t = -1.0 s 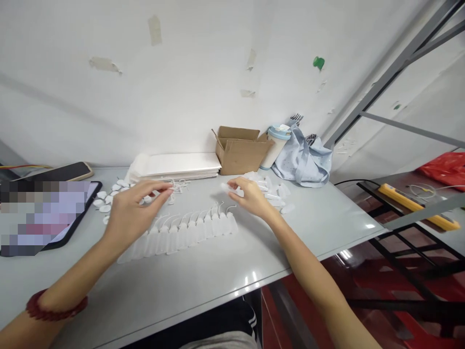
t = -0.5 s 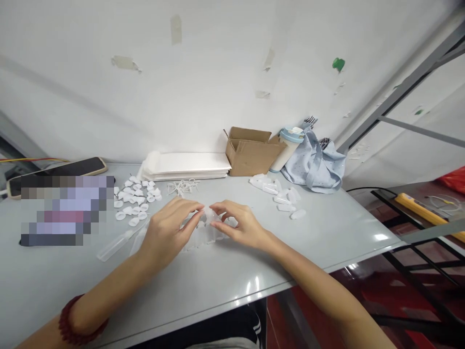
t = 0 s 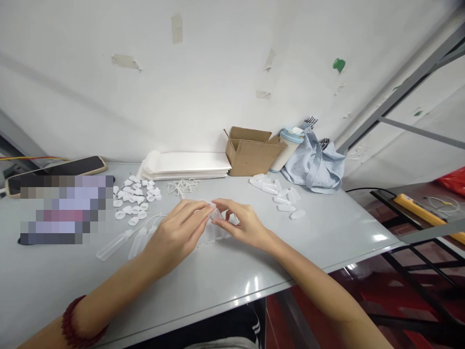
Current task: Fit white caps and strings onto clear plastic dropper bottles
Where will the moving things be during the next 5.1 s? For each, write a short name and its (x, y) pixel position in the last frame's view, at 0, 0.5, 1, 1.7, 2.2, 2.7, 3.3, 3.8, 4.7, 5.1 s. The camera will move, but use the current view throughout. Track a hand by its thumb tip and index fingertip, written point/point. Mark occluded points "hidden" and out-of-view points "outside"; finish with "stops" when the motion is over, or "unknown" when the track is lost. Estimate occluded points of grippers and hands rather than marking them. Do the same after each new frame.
clear plastic dropper bottle: (217, 213) (220, 206) (218, 218) (237, 220) (246, 222) (245, 220) (250, 224) stops
clear plastic dropper bottle: hidden hidden hidden (256, 182) (257, 182) (256, 182) (256, 182) (253, 188) (216, 208) (218, 208)
white cap with string: (214, 206) (217, 203) (217, 203) (238, 206) (240, 208) (242, 209) (246, 213) stops
white cap with string: hidden hidden hidden hidden hidden hidden hidden (189, 190) (210, 201) (214, 199)
left hand: (203, 218)/(216, 211) (205, 220)/(217, 213) (214, 228)/(224, 207) (241, 228)/(246, 210) (250, 231)/(249, 225) (244, 224)/(243, 212) (185, 203)/(189, 203) (191, 193)/(189, 192) (212, 203)/(208, 206) (209, 210)/(212, 199)
right hand: (214, 223)/(210, 203) (219, 214)/(217, 199) (221, 217)/(208, 205) (259, 179)/(252, 177) (263, 180)/(256, 178) (259, 188)/(254, 181) (259, 189)/(255, 182) (245, 190)/(241, 180) (217, 220)/(213, 202) (217, 218)/(216, 201)

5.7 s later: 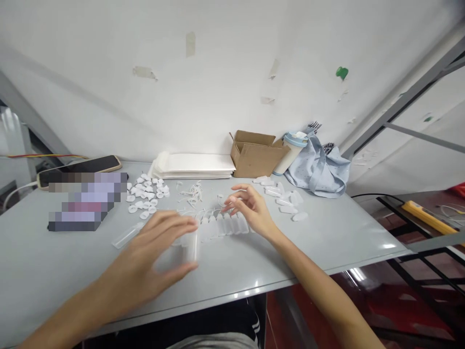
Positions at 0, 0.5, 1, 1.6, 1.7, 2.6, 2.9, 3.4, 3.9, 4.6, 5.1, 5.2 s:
clear plastic dropper bottle: (191, 247) (152, 285) (147, 286) (147, 286) (147, 286) (147, 286) (147, 286) (147, 286) (147, 286) (132, 288) (122, 290) (126, 288)
clear plastic dropper bottle: hidden hidden hidden hidden (259, 183) (226, 204) (224, 208) (220, 213) (218, 218) (160, 289) (142, 284) (147, 287)
white cap with string: (193, 228) (157, 263) (157, 266) (157, 266) (157, 266) (157, 266) (157, 266) (157, 266) (157, 266) hidden hidden hidden
white cap with string: hidden hidden hidden hidden (221, 187) (211, 205) (212, 208) (210, 210) (212, 209) (180, 240) (154, 265) (158, 268)
left hand: (193, 256)/(201, 227) (146, 300)/(157, 263) (174, 213)/(178, 210) (219, 194)/(220, 200) (217, 190)/(219, 195) (211, 203)/(209, 201) (211, 204)/(211, 203) (213, 206)/(212, 210) (215, 211)/(217, 214) (158, 314)/(169, 283) (122, 301)/(138, 267) (124, 300)/(143, 269)
right hand: (231, 198)/(232, 191) (234, 194)/(237, 188) (252, 182)/(252, 179) (263, 188)/(252, 178) (266, 190)/(253, 177) (226, 210)/(221, 200) (224, 214)/(218, 205) (219, 220)/(214, 210) (213, 226)/(208, 203) (145, 305)/(146, 277) (146, 303)/(158, 267) (138, 313)/(154, 272)

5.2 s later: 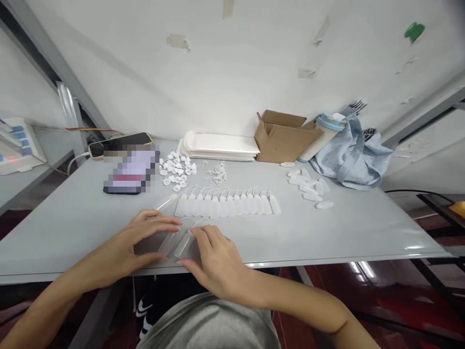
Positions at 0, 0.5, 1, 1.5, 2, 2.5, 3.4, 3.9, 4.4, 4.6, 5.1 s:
clear plastic dropper bottle: hidden hidden hidden hidden hidden hidden (291, 167) (232, 217) (233, 223) stops
white cap with string: hidden hidden hidden hidden hidden hidden (209, 170) (218, 214) (222, 223) stops
left hand: (166, 253)/(178, 232) (169, 260)/(180, 230) (164, 237)/(168, 213) (170, 220)/(168, 205) (189, 164)/(189, 162) unknown
right hand: (179, 263)/(188, 235) (185, 263)/(186, 235) (187, 266)/(189, 235) (196, 261)/(198, 228) (286, 199)/(288, 193) (314, 175)/(309, 170) (294, 172)/(289, 167) (237, 225)/(234, 213) (236, 233)/(230, 220) stops

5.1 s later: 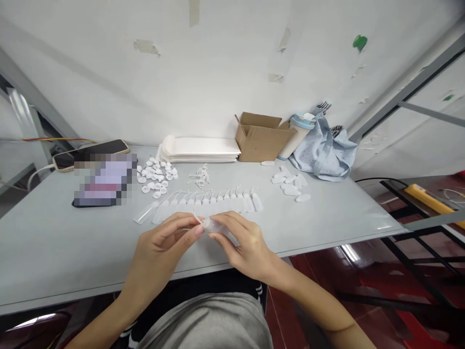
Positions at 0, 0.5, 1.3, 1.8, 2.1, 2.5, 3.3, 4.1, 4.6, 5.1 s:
clear plastic dropper bottle: (213, 226) (211, 236) (201, 244) (183, 263) (179, 259) (177, 256) (179, 253) stops
clear plastic dropper bottle: (267, 163) (267, 163) (267, 163) (267, 163) (267, 163) (267, 163) (267, 163) (267, 162) (252, 176) (220, 214)
white cap with string: (203, 224) (203, 228) (204, 229) (186, 244) (184, 241) (180, 238) (180, 238) (180, 238) (180, 238) hidden
white cap with string: hidden hidden hidden hidden hidden hidden hidden (197, 174) (205, 190) (212, 211)
left hand: (203, 229)/(204, 227) (207, 234)/(208, 229) (204, 258)/(215, 238) (181, 272)/(191, 250) (177, 267)/(189, 243) (179, 265)/(193, 238) (199, 185)/(202, 186) (198, 176)/(199, 175) (204, 191)/(203, 187) (209, 212)/(212, 209)
right hand: (215, 234)/(208, 223) (206, 247)/(200, 221) (200, 247)/(206, 236) (201, 245)/(206, 239) (203, 243)/(206, 238) (206, 241)/(208, 237) (274, 177)/(273, 180) (271, 164)/(266, 164) (247, 175)/(244, 172) (217, 222)/(210, 210)

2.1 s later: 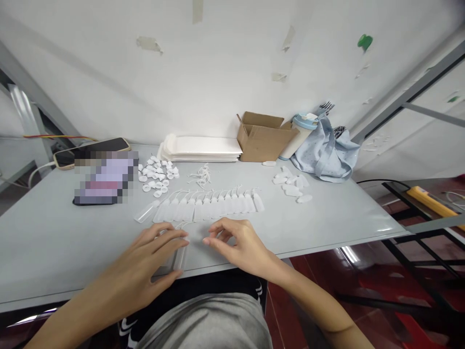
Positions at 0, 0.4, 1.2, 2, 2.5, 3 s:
clear plastic dropper bottle: (270, 163) (270, 163) (270, 163) (268, 162) (255, 176) (223, 215)
white cap with string: hidden hidden hidden (199, 173) (206, 189) (213, 211)
left hand: (178, 267)/(189, 243) (179, 265)/(193, 238) (200, 184)/(203, 186) (199, 176)/(200, 174) (206, 191)/(204, 186) (211, 212)/(213, 208)
right hand: (204, 243)/(207, 238) (207, 241)/(209, 237) (276, 178)/(275, 180) (272, 164)/(267, 164) (249, 175)/(246, 171) (218, 223)/(211, 210)

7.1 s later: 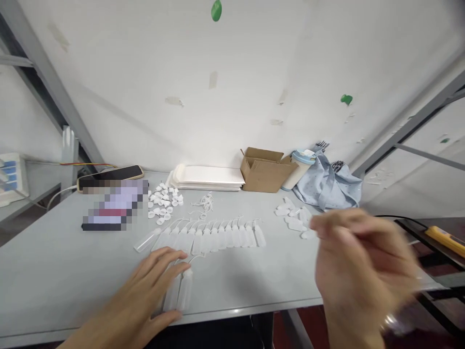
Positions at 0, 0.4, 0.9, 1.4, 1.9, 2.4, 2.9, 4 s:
clear plastic dropper bottle: hidden (281, 210) (281, 212) (274, 215) (219, 211) (218, 219) (220, 214) (218, 234)
white cap with string: hidden hidden (204, 206) (209, 206) (210, 205) (214, 213) (216, 211) (220, 223)
left hand: (173, 305)/(187, 270) (200, 215)/(198, 215) (204, 207)/(202, 212) (211, 209)/(208, 211) (210, 207)/(208, 206) (212, 213)/(218, 210) (215, 212)/(216, 212) (215, 244)/(223, 231)
right hand: (334, 234)/(334, 231) (288, 204)/(284, 205) (289, 215)/(278, 211) (270, 210)/(264, 203) (217, 218)/(227, 215) (215, 226)/(219, 206) (217, 222)/(221, 211) (213, 238)/(219, 226)

